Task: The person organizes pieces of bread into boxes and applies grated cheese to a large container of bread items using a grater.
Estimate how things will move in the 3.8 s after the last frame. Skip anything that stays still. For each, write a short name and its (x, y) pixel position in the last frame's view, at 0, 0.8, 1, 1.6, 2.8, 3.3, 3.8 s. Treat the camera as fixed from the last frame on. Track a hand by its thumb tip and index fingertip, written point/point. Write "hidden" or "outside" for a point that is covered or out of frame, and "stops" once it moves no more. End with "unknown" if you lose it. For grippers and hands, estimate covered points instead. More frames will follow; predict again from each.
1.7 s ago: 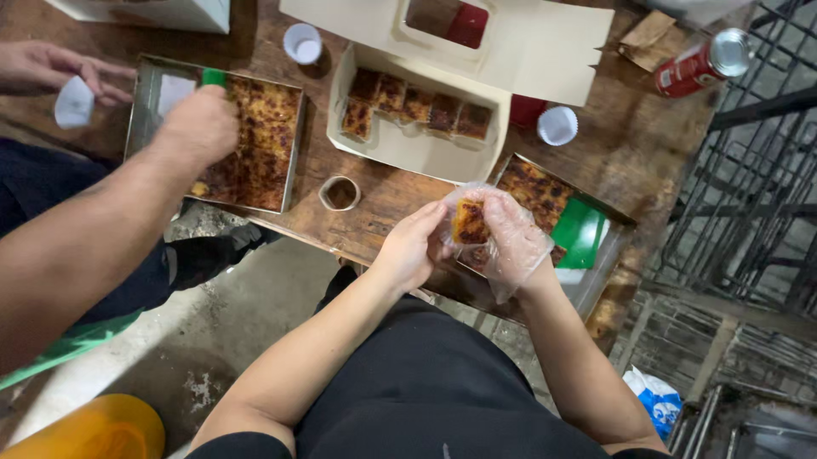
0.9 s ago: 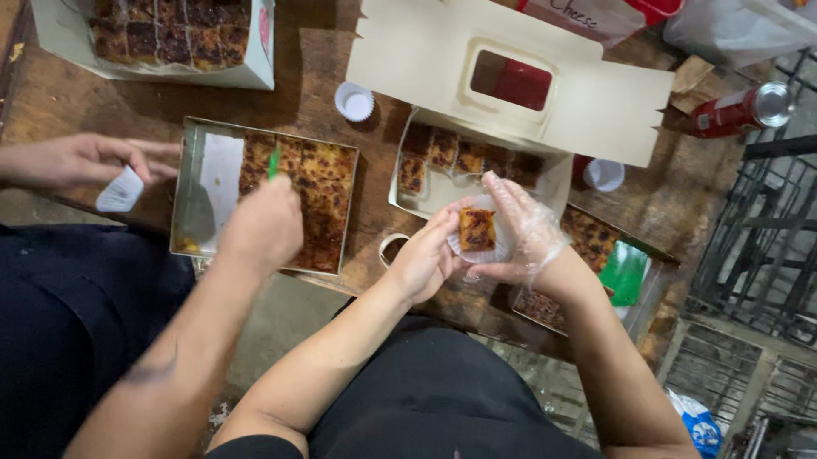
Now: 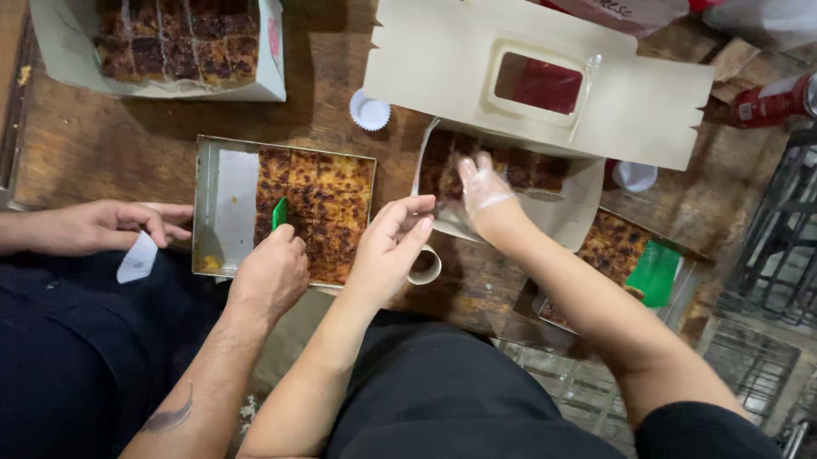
browned cake square: hidden (661, 289) (661, 289) (661, 289) (661, 289) (656, 284) (641, 283)
white paper liner: (453, 198) (483, 196) stops
white paper liner: hidden (624, 157) (615, 156) (658, 219) (545, 319) (542, 298) (543, 299)
green plastic scraper: (654, 273) (656, 255) (655, 253) (654, 253) (633, 267) stops
left hand: (429, 223)/(432, 198) (631, 169)/(629, 163) (616, 170)/(616, 165) (668, 239)/(670, 222) (566, 312)/(560, 277) (544, 305)/(544, 293) (549, 307)/(559, 302)
right hand: (449, 206)/(462, 163) (680, 272)/(684, 262) (671, 270)/(668, 265) (668, 254)/(665, 248) (659, 279)/(658, 268) (624, 279)/(630, 271) (651, 272)/(636, 261)

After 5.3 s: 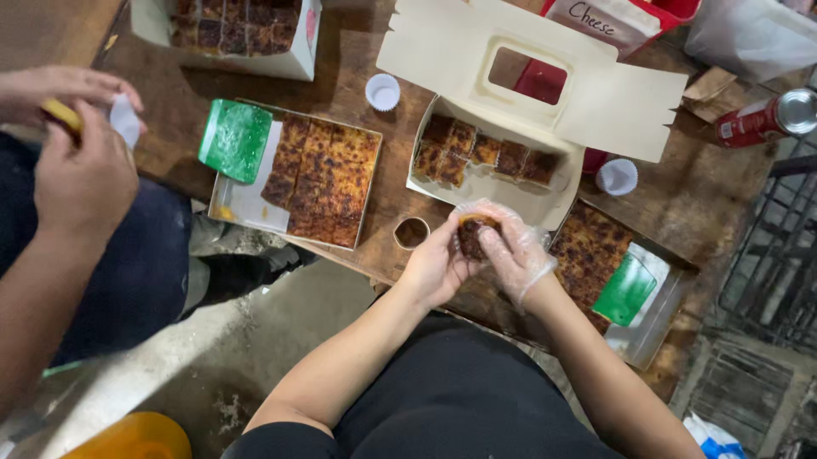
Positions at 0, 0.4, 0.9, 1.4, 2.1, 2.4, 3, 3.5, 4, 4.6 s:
browned cake square: (475, 236) (474, 239) (498, 232) (481, 193) (485, 185) stops
browned cake square: (625, 341) (625, 341) (625, 341) (625, 341) (625, 341) (625, 341) (625, 341) (625, 341) (625, 341) (623, 324)
white paper liner: (470, 227) (484, 259) (503, 243) (493, 218) (480, 189) stops
green plastic scraper: (625, 289) (625, 289) (625, 289) (625, 289) (625, 289) (625, 289) (643, 307) (624, 329) (632, 325) (633, 314)
left hand: (452, 216)/(480, 216) (460, 212)/(488, 215) (482, 204)/(501, 210) (407, 248)/(418, 233) (619, 242)/(627, 227) (620, 198)/(616, 196) (606, 203)/(606, 201) (610, 206)/(610, 204) (622, 205)/(631, 198) (677, 197)/(664, 187)
right hand: (489, 234)/(484, 208) (463, 283)/(487, 190) (487, 250)/(498, 204) (472, 214)/(490, 172) (655, 289)/(666, 293) (646, 316)/(665, 311) (652, 309)/(655, 316) (636, 335)/(641, 335) (640, 332)/(650, 339) (618, 325)/(628, 312)

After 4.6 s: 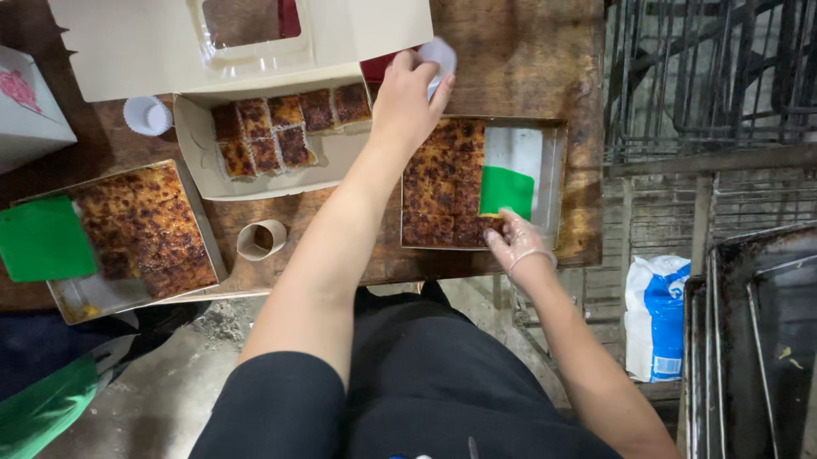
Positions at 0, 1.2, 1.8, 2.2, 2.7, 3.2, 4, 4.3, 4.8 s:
browned cake square: (492, 229) (412, 223) (327, 210) (276, 216) (279, 222) (289, 220) (285, 148) stops
white paper liner: (437, 61) (406, 186) (342, 208) (302, 217) (305, 225) (317, 223) (312, 170) (311, 152) (311, 152)
white paper liner: hidden (469, 112) (469, 112) (469, 112) (469, 112) (469, 112) (469, 112) (477, 97) (476, 85)
green plastic scraper: (507, 193) (507, 193) (507, 193) (507, 193) (507, 193) (507, 193) (507, 193) (500, 213) (506, 205)
left hand: (450, 79)/(436, 73) (384, 237)/(388, 191) (284, 212)/(317, 196) (210, 211)/(253, 188) (220, 214)/(253, 192) (228, 207)/(260, 181) (257, 204)/(263, 180) (451, 127)/(462, 112) (468, 104)/(473, 104)
right hand: (490, 232)/(500, 211) (425, 217)/(399, 190) (300, 248)/(266, 195) (241, 256)/(195, 203) (233, 251)/(213, 204) (250, 257)/(231, 204) (391, 154)/(404, 145) (520, 214)/(536, 203) (520, 204)/(531, 206)

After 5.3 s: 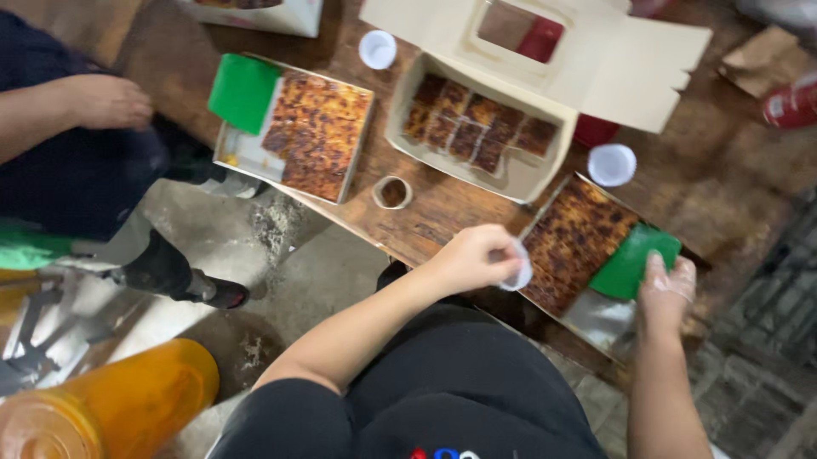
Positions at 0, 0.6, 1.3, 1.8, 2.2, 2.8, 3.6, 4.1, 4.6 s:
browned cake square: hidden hidden (621, 213) (593, 201) (647, 208) (481, 203) (458, 194) (452, 198) (428, 198)
white paper liner: (514, 265) (486, 274) (464, 255) (457, 250) (451, 242) (473, 179) (452, 192) (450, 198) (432, 199)
green plastic scraper: (634, 261) (615, 258) (569, 242) stops
left hand: (517, 268)/(509, 262) (481, 273)/(484, 250) (458, 249)/(458, 241) (447, 251)/(445, 245) (436, 249)/(444, 242) (463, 232)/(454, 171) (435, 188)/(458, 173) (436, 190)/(456, 177) (401, 191)/(425, 174)
right hand: (655, 258)/(663, 257) (630, 248)/(641, 243) (605, 203)/(623, 212) (617, 187)/(608, 184) (678, 183)/(648, 185) (487, 208)/(474, 182) (422, 218)/(427, 170) (433, 216)/(426, 170) (412, 226)/(421, 143)

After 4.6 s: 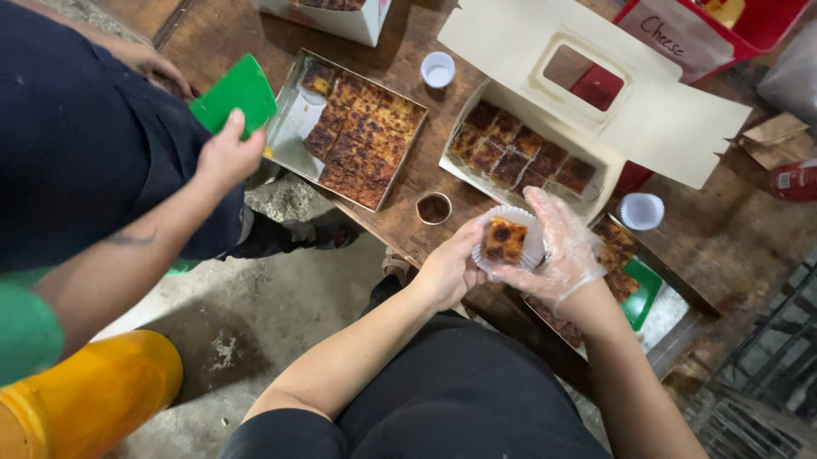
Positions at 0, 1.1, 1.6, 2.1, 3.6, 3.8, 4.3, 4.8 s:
browned cake square: (506, 240) (556, 240) (563, 218) stops
white paper liner: (507, 241) (549, 235) (556, 227) (563, 218) stops
left hand: (478, 226)/(502, 213) (478, 270)/(494, 251) (438, 251)/(451, 233) (437, 249)/(451, 230) (496, 252)/(466, 225) (578, 260)/(570, 249) (651, 260)/(648, 261) (653, 247)/(649, 250)
right hand: (498, 268)/(535, 192) (544, 255)/(569, 207) (527, 248)/(544, 256) (501, 242)/(519, 248) (637, 293)/(638, 296) (666, 366)/(663, 370) (644, 321)/(649, 314) (641, 298)/(631, 303)

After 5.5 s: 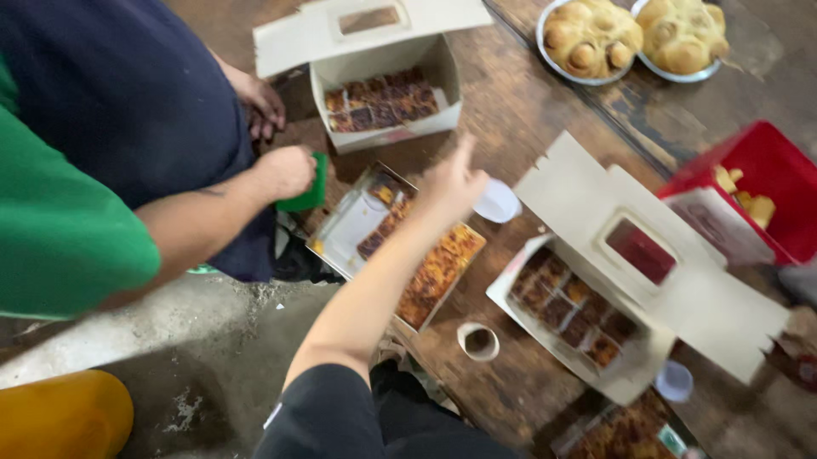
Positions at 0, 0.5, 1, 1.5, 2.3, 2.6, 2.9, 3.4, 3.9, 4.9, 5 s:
browned cake square: hidden outside outside outside (592, 406) (573, 391) (559, 360) (504, 325) (499, 317) (516, 324) (516, 324)
white paper liner: (493, 199) (479, 191) (549, 380) outside (602, 410) (575, 388) (557, 356) (500, 337) (505, 334) (516, 328) (516, 328)
left hand: (485, 176)/(476, 140) (463, 174)/(458, 189) (530, 369)/(555, 366) outside (560, 386)/(582, 378) (550, 378)/(564, 371) (538, 372)/(542, 333) (488, 340)/(501, 324) (484, 337)/(498, 319) (667, 429)/(680, 425) (684, 425)/(684, 421)
right hand: (681, 406)/(651, 398) (682, 414)/(639, 400) outside outside (594, 431)/(647, 387) (557, 402)/(608, 364) (551, 378)/(554, 345) (494, 335)/(506, 318) (499, 328)/(506, 317) outside outside

